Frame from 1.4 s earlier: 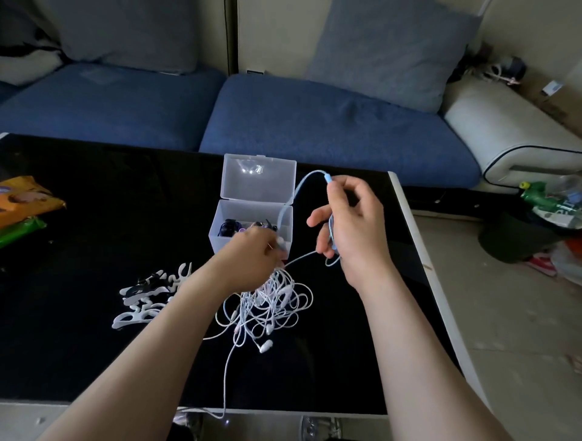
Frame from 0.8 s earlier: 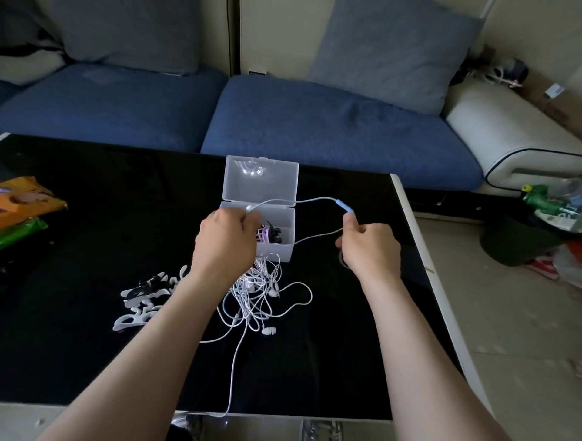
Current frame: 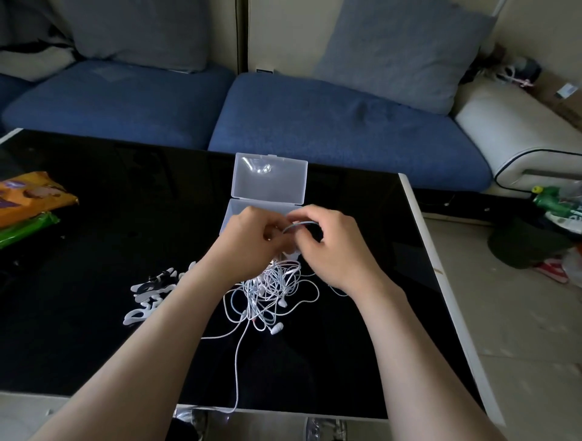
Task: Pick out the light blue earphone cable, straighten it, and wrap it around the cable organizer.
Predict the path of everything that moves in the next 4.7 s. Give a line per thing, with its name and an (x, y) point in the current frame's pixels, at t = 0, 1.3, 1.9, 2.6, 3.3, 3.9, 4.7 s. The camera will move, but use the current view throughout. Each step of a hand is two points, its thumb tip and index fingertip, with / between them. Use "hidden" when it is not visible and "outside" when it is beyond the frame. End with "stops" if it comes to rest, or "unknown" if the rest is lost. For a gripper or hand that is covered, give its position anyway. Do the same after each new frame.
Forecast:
light blue earphone cable: (307, 224) (338, 327) (344, 325) (339, 319) (340, 321) (338, 321) (345, 310)
tangled bunch of white earphones: (269, 289) (267, 294) (293, 262) (304, 242) (305, 263) (301, 260) (285, 255)
left hand: (290, 241)/(295, 243) (271, 251)/(271, 262) (258, 255)/(275, 241) (271, 231)/(287, 240) (285, 223)/(278, 239) (293, 230)/(285, 245) (225, 225)/(232, 230)
right hand: (302, 231)/(285, 221) (326, 264)/(326, 246) (315, 227)/(310, 235) (354, 216)/(353, 220) (335, 220)/(328, 236) (338, 219)/(328, 228) (418, 241)/(403, 230)

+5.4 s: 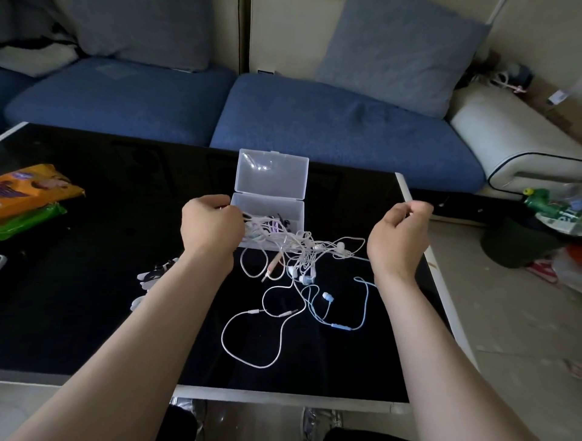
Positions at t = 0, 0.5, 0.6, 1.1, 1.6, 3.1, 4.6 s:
light blue earphone cable: (342, 305) (346, 317) (342, 320) (341, 326) (344, 339) (337, 340) (337, 337)
tangled bunch of white earphones: (286, 247) (279, 293) (273, 301) (272, 314) stops
left hand: (231, 218)/(241, 204) (236, 252)/(239, 245) (237, 259)/(233, 255) (246, 260)/(240, 275) (262, 250)/(265, 268) (252, 241)/(260, 256) (252, 284)/(272, 280)
right hand: (409, 210)/(402, 208) (349, 265)/(344, 275) (343, 287)/(340, 293) (333, 314)/(330, 312) (296, 258)/(290, 250) (250, 287)/(268, 274) (278, 279)/(275, 285)

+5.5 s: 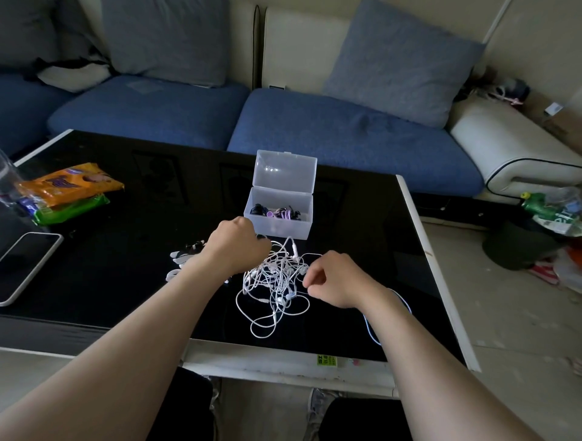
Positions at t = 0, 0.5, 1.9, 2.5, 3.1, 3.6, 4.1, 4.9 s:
light blue earphone cable: (371, 332) (399, 300) (346, 303) (347, 303) (335, 263) (332, 306) (327, 311) (330, 292)
tangled bunch of white earphones: (273, 280) (267, 281) (284, 272) (295, 285) (290, 290) (282, 293) (279, 294) (288, 260)
left hand: (259, 239)/(246, 247) (251, 232)/(245, 237) (243, 266)/(254, 259) (307, 247)/(301, 255) (272, 265)/(278, 260) (274, 261)/(271, 273) (274, 261)/(276, 269) (299, 247)/(298, 249)
right hand: (317, 287)/(305, 288) (291, 264)/(284, 270) (305, 224)/(309, 231) (307, 232)/(298, 226) (361, 206)/(353, 191) (321, 254)/(319, 256) (287, 267)/(286, 269) (314, 230)/(312, 244)

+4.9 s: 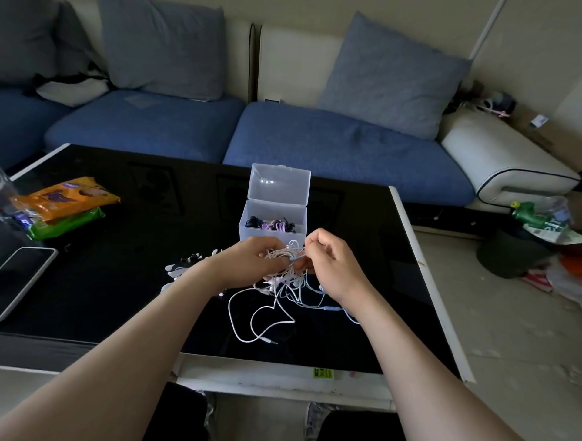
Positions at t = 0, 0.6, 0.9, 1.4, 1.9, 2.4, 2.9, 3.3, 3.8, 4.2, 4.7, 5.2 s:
light blue earphone cable: (323, 305) (332, 303) (332, 307) (335, 306) (337, 307) (323, 307) (330, 302) (330, 280) (326, 319) (322, 319) (334, 267) (329, 303)
tangled bunch of white earphones: (282, 273) (276, 279) (268, 293) (271, 307) (269, 314) (269, 313) (258, 309) (258, 304) (254, 301) (256, 308) (253, 313) (249, 313)
left hand: (292, 260)/(291, 261) (263, 255)/(268, 248) (242, 278)/(267, 261) (286, 301)/(295, 281) (277, 310)/(278, 291) (282, 308)/(275, 278) (262, 298)/(267, 261) (244, 290)/(258, 282) (248, 286)/(283, 282) (274, 291)/(279, 283) (278, 269)/(288, 274) (267, 268)/(277, 269)
right hand: (307, 243)/(305, 257) (335, 233)/(331, 239) (360, 248)/(350, 230) (379, 222)/(368, 199) (361, 266)/(341, 250) (318, 287)/(313, 285) (328, 245)/(325, 251) (391, 212)/(383, 208) (345, 277)/(329, 261) (313, 274)/(318, 289) (366, 205)/(359, 213) (336, 259)/(326, 253)

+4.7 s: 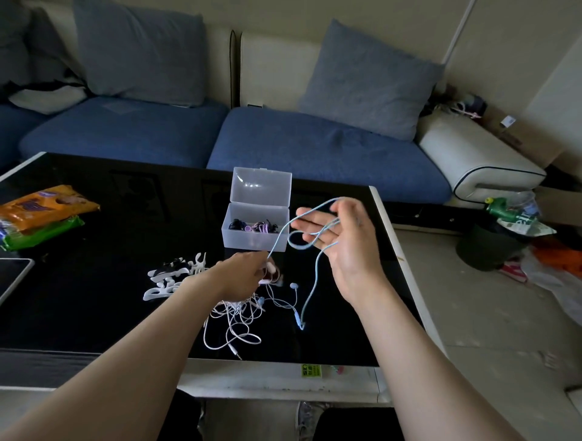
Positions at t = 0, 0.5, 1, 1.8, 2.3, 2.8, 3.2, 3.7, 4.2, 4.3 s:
light blue earphone cable: (314, 264) (309, 299) (309, 301) (313, 278) (304, 308) (309, 322) (332, 300) (333, 299) (298, 301) (297, 296)
tangled bunch of white earphones: (236, 314) (233, 314) (232, 308) (240, 302) (229, 304) (231, 303) (224, 304) (229, 302) (252, 291) (254, 288)
left hand: (260, 269)/(270, 274) (250, 269)/(260, 270) (268, 261)/(277, 266) (253, 248)/(274, 262) (240, 272)/(251, 264) (242, 266)/(255, 249) (234, 272)/(244, 242) (233, 298)/(248, 257) (245, 259)/(243, 274) (246, 252)/(236, 269)
right hand: (340, 203)/(334, 210) (315, 256)/(305, 251) (316, 256)/(300, 261) (332, 233)/(328, 231) (319, 282)/(322, 269) (290, 293)/(274, 296) (242, 314)/(240, 318) (245, 300)/(262, 311) (298, 229)/(288, 238) (311, 227)/(299, 234)

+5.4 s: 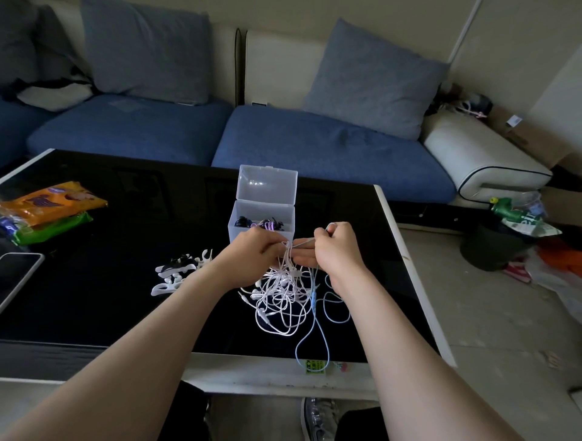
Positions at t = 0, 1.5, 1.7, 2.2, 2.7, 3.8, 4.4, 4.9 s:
light blue earphone cable: (315, 298) (315, 296) (317, 296) (311, 295) (311, 294) (340, 291) (343, 284) (341, 282)
tangled bunch of white earphones: (280, 293) (278, 299) (274, 295) (266, 295) (268, 297) (244, 258) stops
left hand: (282, 245)/(290, 255) (262, 253)/(282, 250) (274, 253)/(289, 262) (296, 254)/(255, 256) (269, 250)/(283, 255) (324, 293)/(320, 282) (330, 249)/(326, 259) (327, 252)/(324, 240)
right hand: (323, 231)/(323, 226) (303, 228)/(324, 218) (307, 228)/(325, 218) (299, 221)/(301, 208) (300, 226)/(300, 221) (362, 230)/(361, 221) (366, 266)/(355, 255) (350, 295)/(354, 295)

